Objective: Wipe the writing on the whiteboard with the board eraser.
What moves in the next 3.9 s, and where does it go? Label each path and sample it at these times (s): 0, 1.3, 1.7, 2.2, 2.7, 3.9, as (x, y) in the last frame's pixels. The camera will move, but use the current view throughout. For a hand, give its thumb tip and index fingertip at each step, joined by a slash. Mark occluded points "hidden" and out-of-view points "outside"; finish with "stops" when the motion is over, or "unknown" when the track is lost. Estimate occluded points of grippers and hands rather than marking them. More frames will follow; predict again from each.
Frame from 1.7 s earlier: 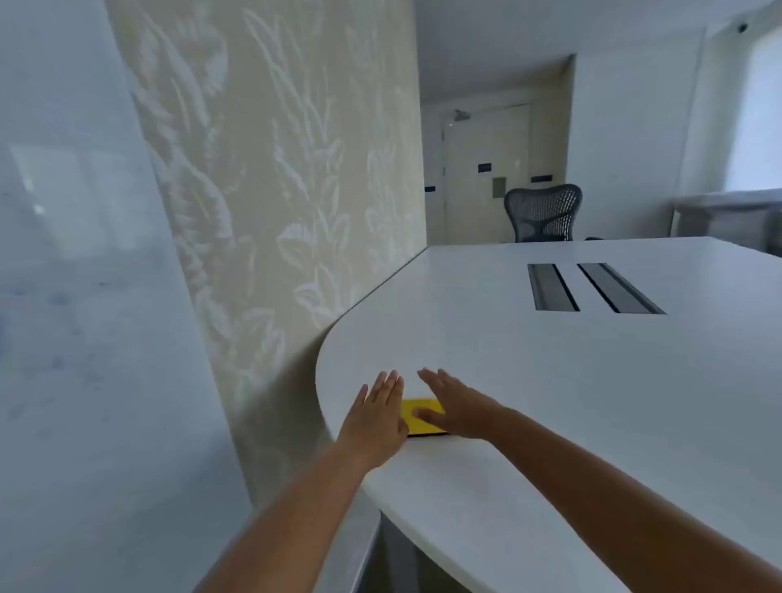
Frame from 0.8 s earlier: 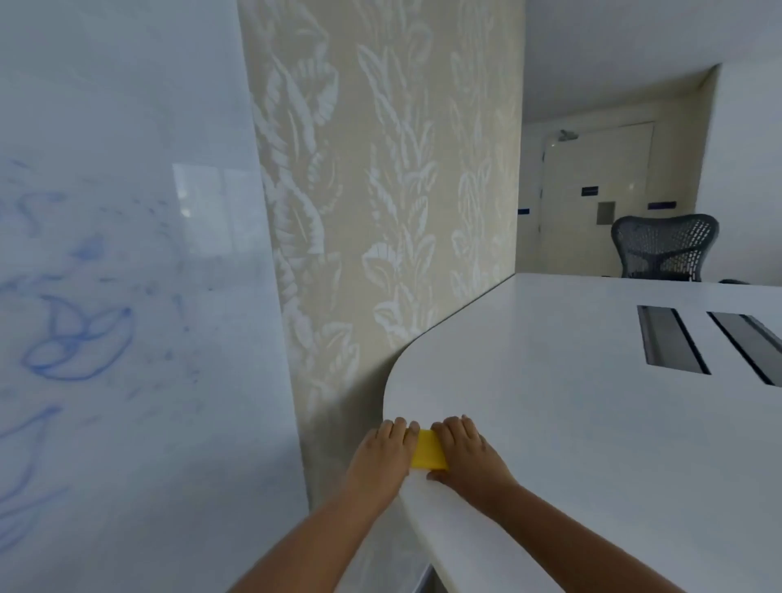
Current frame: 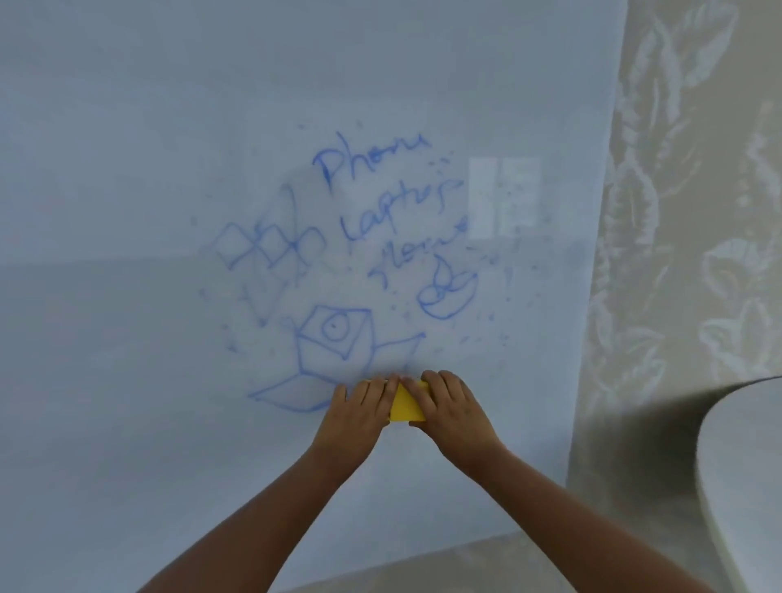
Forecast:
yellow board eraser: (407, 401) (268, 358) (285, 343) (249, 314) (237, 288) (221, 314)
left hand: (383, 434)/(384, 376) (215, 194)/(227, 161) (215, 201)/(217, 156) (211, 199)/(213, 156) (189, 187)/(170, 141) (162, 173)/(159, 132)
right hand: (411, 426)/(411, 376) (264, 399)/(273, 341) (273, 380)/(286, 326) (246, 348)/(253, 299) (236, 326)/(239, 273) (238, 349)/(216, 297)

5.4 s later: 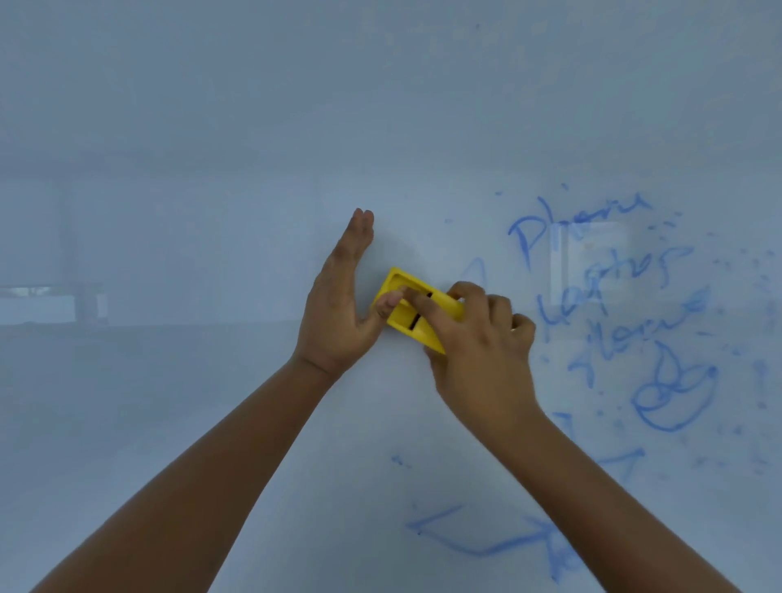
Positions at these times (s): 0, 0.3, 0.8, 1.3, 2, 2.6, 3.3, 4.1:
yellow board eraser: (423, 312) (411, 278) (485, 305) (480, 337) (479, 388) (433, 449) (416, 543) (466, 500)
left hand: (402, 278)/(355, 210) (417, 291)/(369, 213) (383, 289)/(409, 239) (378, 292)/(404, 254) (376, 303)/(399, 258) (376, 305)/(398, 262) (377, 309)/(396, 263) (378, 313)/(394, 265)
right hand: (438, 344)/(418, 287) (427, 310)/(403, 248) (485, 351)/(483, 280) (478, 385)/(478, 313) (469, 439)/(473, 363) (399, 484)/(429, 416) (390, 563)/(408, 508) (420, 523)/(459, 467)

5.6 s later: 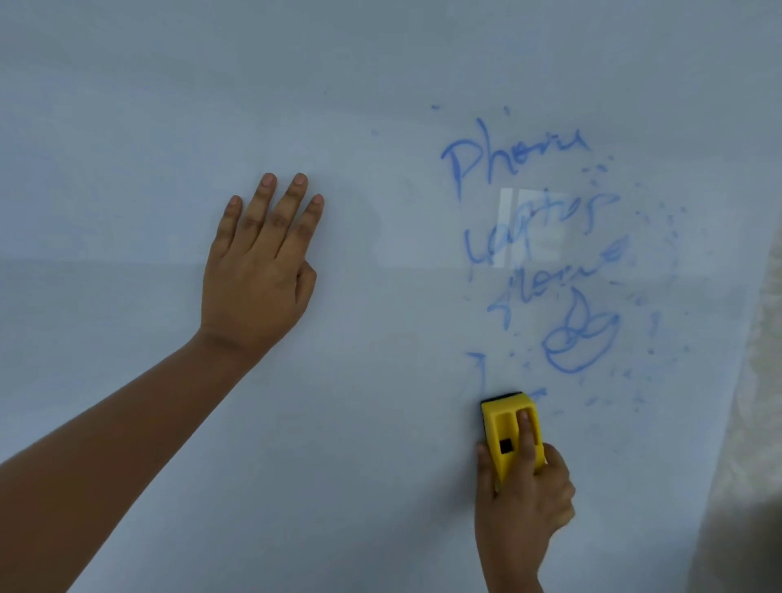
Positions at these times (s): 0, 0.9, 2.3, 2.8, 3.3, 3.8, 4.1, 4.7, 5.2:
yellow board eraser: (513, 440) (557, 427) (516, 395) (563, 399) (632, 386) (670, 362) (631, 371) (686, 349) (712, 325)
left hand: (287, 244)/(306, 189) (287, 254)/(302, 199) (294, 278)/(303, 222) (296, 290)/(303, 233) (315, 345)/(302, 292) (367, 385)/(337, 341) (370, 387)/(338, 347) (383, 396)/(383, 346) (389, 399)/(378, 350)
right hand: (473, 443)/(514, 410) (530, 456)/(562, 409) (502, 435)/(515, 378) (547, 439)/(565, 382) (604, 418)/(638, 359) (646, 385)/(682, 339) (620, 404)/(642, 350) (664, 374)/(699, 326) (687, 341)/(731, 299)

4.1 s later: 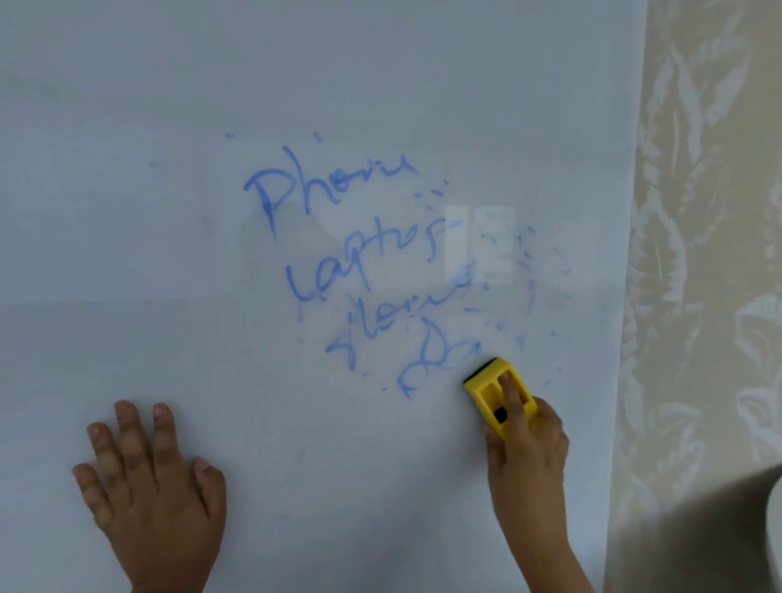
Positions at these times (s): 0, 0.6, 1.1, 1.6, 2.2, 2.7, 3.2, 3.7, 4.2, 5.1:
yellow board eraser: (501, 399) (553, 370) (575, 343) (565, 330) (538, 262) (494, 261) (466, 273) (484, 239) (472, 201) (425, 183)
left hand: (192, 452)/(153, 407) (212, 460)/(200, 404) (221, 462)/(203, 406) (222, 465)/(204, 408) (224, 468)/(203, 410) (224, 468)/(206, 409) (235, 468)/(239, 404) (255, 348)/(239, 287) (255, 347)/(239, 288) (259, 354)/(246, 295)
right hand: (493, 435)/(509, 376) (536, 398)/(563, 346) (555, 361)/(590, 316) (546, 351)/(582, 305) (516, 285)/(556, 237) (476, 294)/(508, 242) (447, 308)/(480, 249) (468, 272)/(502, 213) (457, 236)/(490, 174) (396, 205)/(424, 156)

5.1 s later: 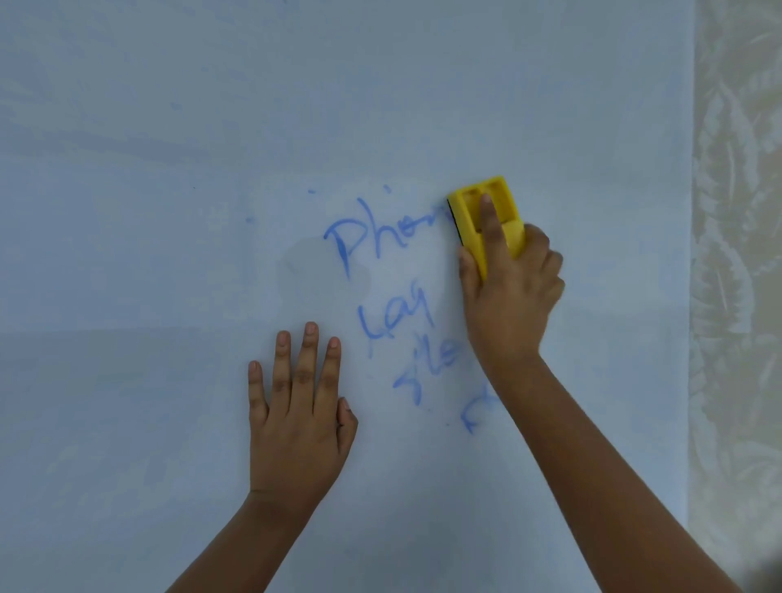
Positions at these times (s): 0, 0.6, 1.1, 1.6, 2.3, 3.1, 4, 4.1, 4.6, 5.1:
yellow board eraser: (486, 226) (389, 210) (463, 187) (407, 263) (273, 262) (361, 342) (455, 430) (530, 397) (416, 363) (472, 477)
left hand: (332, 389)/(321, 333) (333, 396)/(324, 338) (331, 402)/(326, 346) (331, 406)/(328, 348) (343, 404)/(324, 366) (353, 409)/(319, 345) (340, 416)/(326, 360) (341, 422)/(328, 360) (390, 449)/(368, 376) (468, 494)/(451, 439)
right hand: (459, 247)/(485, 201) (371, 243)/(384, 191) (435, 207)/(464, 158) (392, 294)/(399, 244) (275, 302)/(264, 243) (348, 371)/(350, 318) (438, 464)/(444, 409) (507, 421)/(526, 372) (405, 404)/(410, 341) (465, 491)/(453, 456)

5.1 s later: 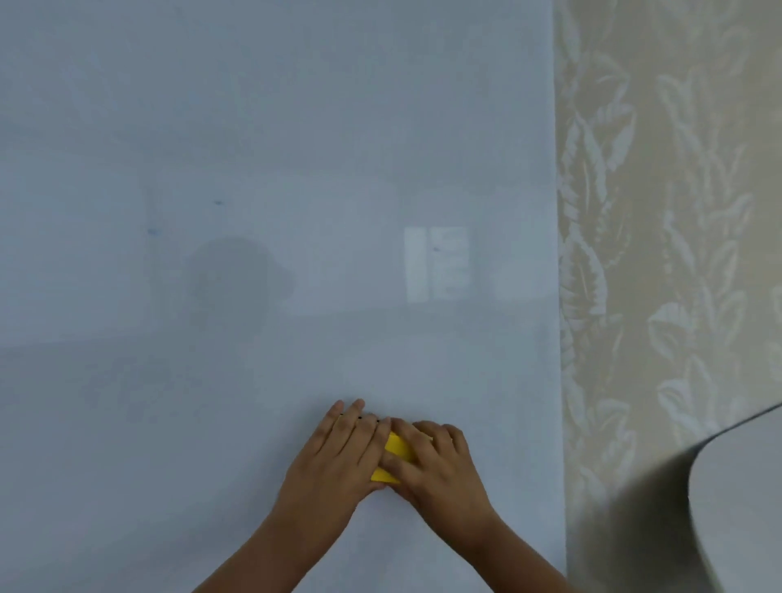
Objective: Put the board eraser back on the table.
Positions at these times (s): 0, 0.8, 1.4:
yellow board eraser: (389, 457) outside outside
left hand: (385, 473)/(369, 427) outside outside
right hand: (383, 470)/(371, 441) outside outside

